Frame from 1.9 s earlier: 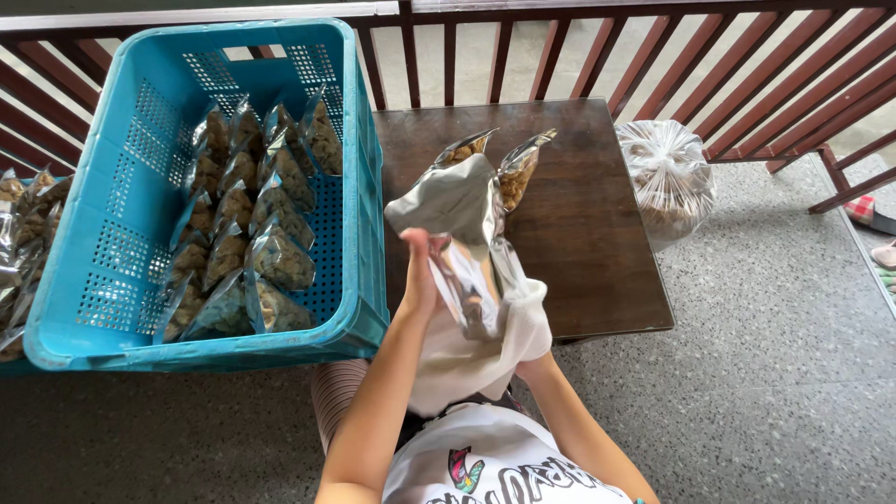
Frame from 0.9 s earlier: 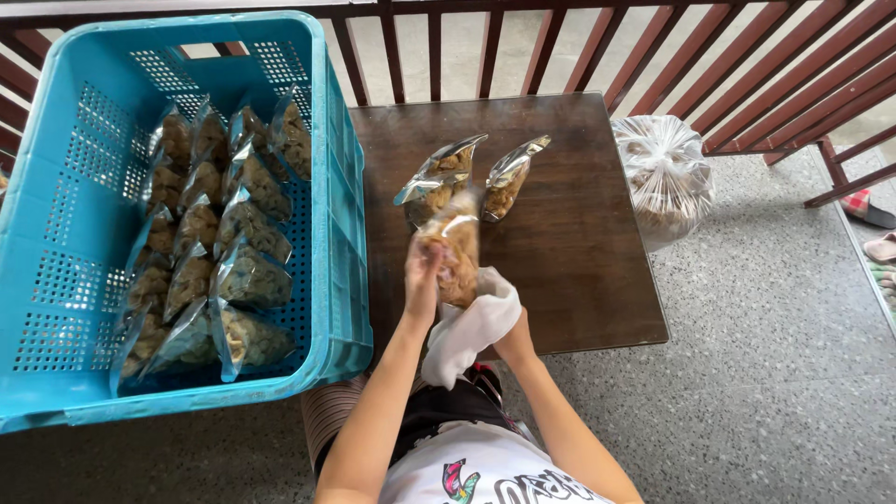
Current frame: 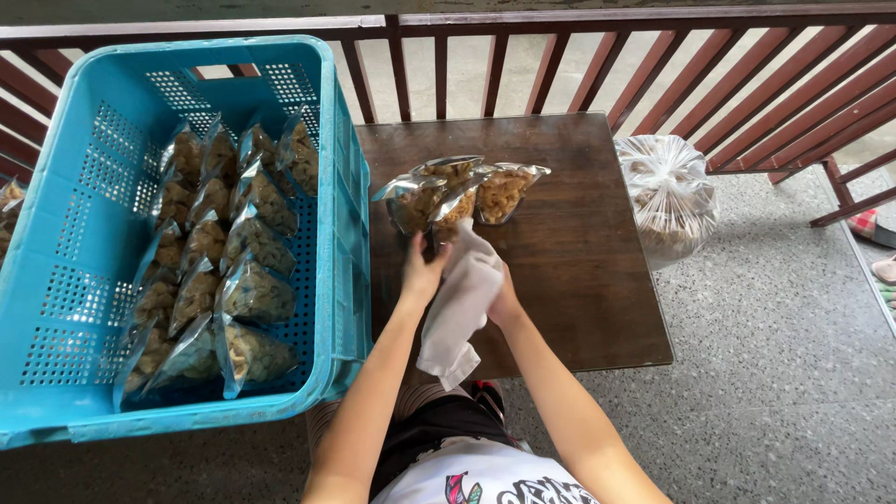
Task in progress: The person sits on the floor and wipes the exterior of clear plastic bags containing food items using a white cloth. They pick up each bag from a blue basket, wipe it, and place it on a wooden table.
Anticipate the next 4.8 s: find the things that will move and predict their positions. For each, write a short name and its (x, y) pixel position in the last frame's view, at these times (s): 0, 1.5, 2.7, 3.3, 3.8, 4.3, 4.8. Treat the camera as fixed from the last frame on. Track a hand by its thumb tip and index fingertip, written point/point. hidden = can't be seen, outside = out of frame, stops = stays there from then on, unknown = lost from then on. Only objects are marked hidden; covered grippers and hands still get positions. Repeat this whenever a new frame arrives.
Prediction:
white cloth: (461, 301) (403, 309) (472, 370) (467, 344) (424, 308) (456, 361) (440, 339)
clear snack pouch: (300, 155) (228, 139) (388, 423) (389, 391) (370, 396) (401, 415) (378, 421)
left hand: (451, 243)/(418, 225) (201, 107)/(195, 118) (399, 323)/(376, 321) (397, 304)/(381, 294) (399, 290)/(387, 280) (405, 312)/(419, 298) (402, 304)/(417, 297)
right hand: (475, 255)/(469, 244) (356, 303)/(363, 283) (466, 329)/(461, 313) (472, 312)/(466, 299) (434, 334)/(430, 293) (446, 335)/(416, 312) (433, 335)/(408, 307)

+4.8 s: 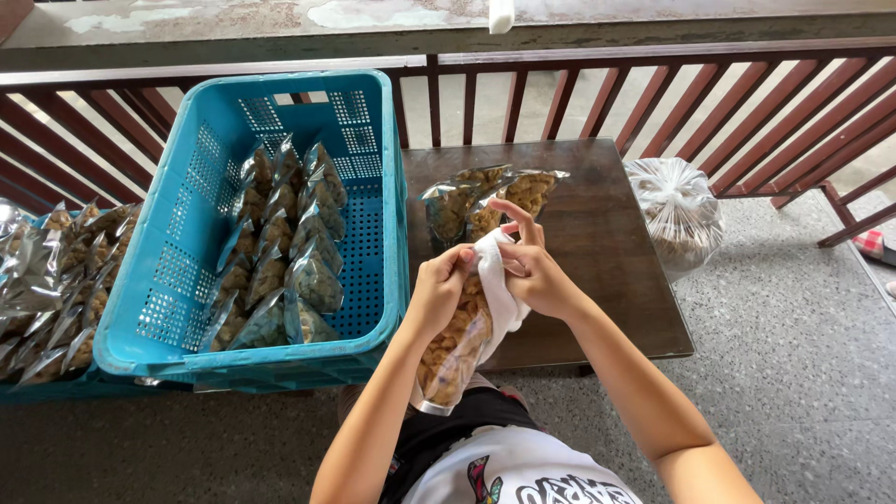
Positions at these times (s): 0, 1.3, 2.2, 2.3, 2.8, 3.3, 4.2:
white cloth: (500, 280) (545, 281) (516, 288) (521, 293) (530, 262) (466, 288) (487, 269)
clear snack pouch: (456, 336) (500, 312) (466, 312) (472, 308) (496, 285) (448, 221) (444, 221)
left hand: (469, 252)/(479, 250) (475, 254)/(476, 254) (463, 246)/(471, 241) (463, 238)/(468, 235) (467, 208)/(451, 203) (444, 253)/(467, 230) (461, 249)/(438, 221)
right hand: (493, 277)/(474, 254) (556, 243)/(550, 243) (520, 275)/(518, 258) (533, 272)/(531, 257) (528, 260)/(523, 240) (462, 303)/(456, 270) (473, 267)/(482, 235)

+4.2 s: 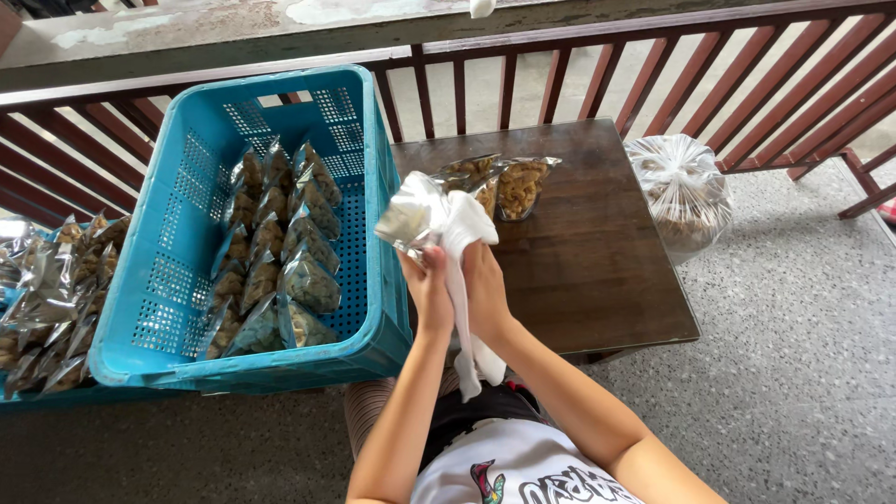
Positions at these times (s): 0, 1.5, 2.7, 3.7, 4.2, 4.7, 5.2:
white cloth: (466, 266) (497, 251) (524, 315) (508, 299) (474, 271) (429, 246) (414, 242)
clear snack pouch: (413, 221) (476, 190) (527, 209) (504, 192) stops
clear snack pouch: (305, 326) (305, 326) (305, 326) (305, 326) (305, 326) (305, 326) (297, 285)
left hand: (432, 249)/(413, 220) (451, 228)/(460, 200) (509, 229)/(496, 224) (514, 254)/(505, 243) (444, 214)/(454, 188) (329, 196)/(336, 159) (280, 259)/(275, 254)
right hand: (452, 265)/(460, 232) (479, 271)/(471, 248) (514, 239)/(535, 211) (522, 236)/(528, 220) (488, 287)/(462, 264) (448, 243)/(414, 245) (401, 217)/(400, 193)

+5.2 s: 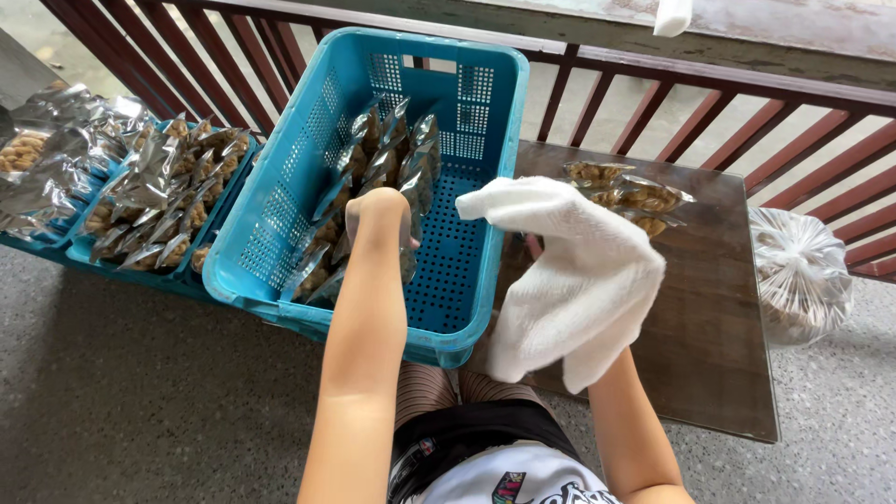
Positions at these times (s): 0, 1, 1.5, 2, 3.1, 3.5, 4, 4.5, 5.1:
white cloth: (577, 277) (620, 331) (632, 357) (646, 348) (658, 325) (686, 327) (663, 299) (660, 311) (654, 309)
clear snack pouch: (406, 262) (457, 222) (588, 315) (578, 318) (568, 320) (558, 315) (552, 337) stops
left hand: (401, 232)/(394, 223) (456, 179)/(456, 167) (680, 264)/(686, 206) (594, 244)/(588, 254) (613, 254)/(608, 248) (582, 234)/(578, 235) (609, 270)/(605, 272) (585, 281)/(621, 259) (606, 266)/(615, 256)
right hand: (576, 249)/(577, 220) (566, 306)/(569, 274) (631, 278)/(627, 260) (649, 294)/(643, 279) (645, 288)/(637, 272) (648, 299)/(645, 284) (630, 271)/(629, 252) (618, 312)/(624, 281) (620, 287)/(617, 275)

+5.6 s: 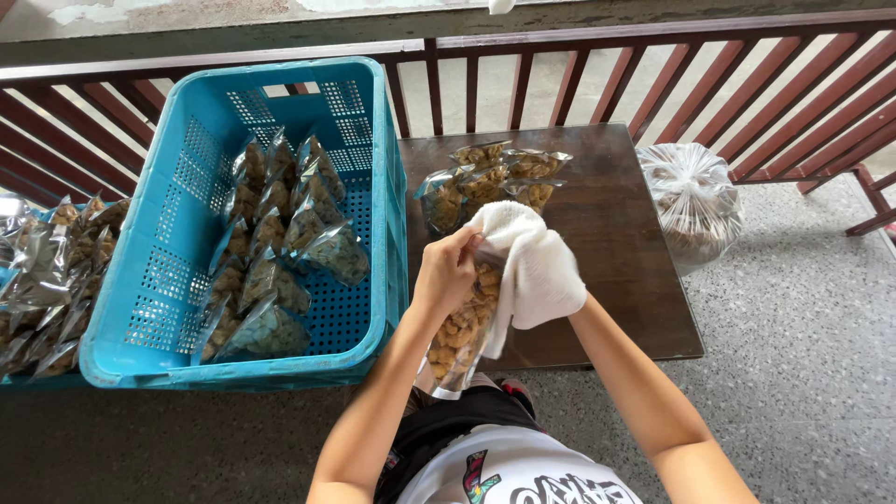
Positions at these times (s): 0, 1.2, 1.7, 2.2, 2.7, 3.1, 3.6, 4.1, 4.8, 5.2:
white cloth: (535, 269) (534, 264) (560, 275) (573, 282) (554, 293) (506, 254) (517, 245) (561, 242) (513, 279) (521, 255)
clear snack pouch: (463, 322) (466, 312) (475, 303) (485, 303) (514, 281) (482, 318) (495, 321) (496, 280) (458, 232) (472, 241)
left hand: (479, 237)/(483, 227) (479, 234)/(491, 226) (476, 227)/(477, 227) (477, 217)/(478, 223) (484, 217)/(480, 216) (439, 238)/(492, 225) (464, 265)/(503, 239) (487, 257)/(496, 233) (432, 239)/(474, 215) (462, 268)/(484, 244)
right hand: (507, 253)/(506, 247) (498, 249)/(495, 241) (532, 273)/(529, 267) (547, 269)/(544, 266) (537, 246)/(507, 249) (483, 264)/(484, 243) (479, 243)/(482, 226) (522, 212)/(527, 201) (479, 246)/(494, 242) (480, 251)/(490, 232)

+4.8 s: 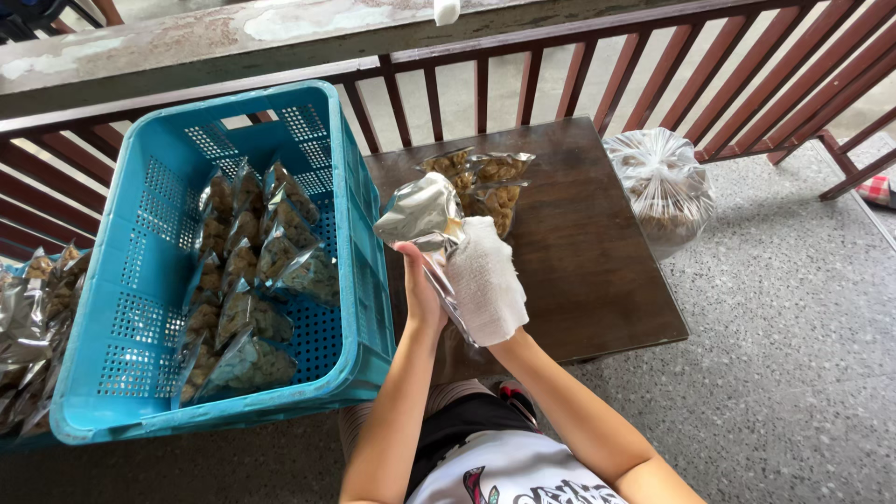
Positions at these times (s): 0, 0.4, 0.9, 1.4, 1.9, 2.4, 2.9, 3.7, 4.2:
white cloth: (484, 280) (490, 255) (491, 279) (497, 267) (519, 312) (496, 298) (483, 313) (474, 289) (505, 287)
clear snack pouch: (427, 238) (443, 245) (442, 230) (447, 227) (437, 242) (435, 251) (457, 237) (455, 218) (450, 223)
left hand: (399, 248)/(443, 219) (434, 274)/(458, 246) (419, 261)/(463, 244) (449, 270)/(456, 226) (365, 234)/(406, 215) (397, 251)/(415, 211) (432, 238)/(446, 220) (461, 227)/(428, 212) (460, 232)/(409, 206)
right hand: (447, 250)/(462, 245) (449, 255)/(457, 235) (443, 243)/(469, 234) (456, 235)/(469, 222) (479, 276)/(488, 254) (446, 306)/(464, 255) (441, 291)/(471, 255) (450, 239)/(464, 220) (475, 279)/(485, 265)

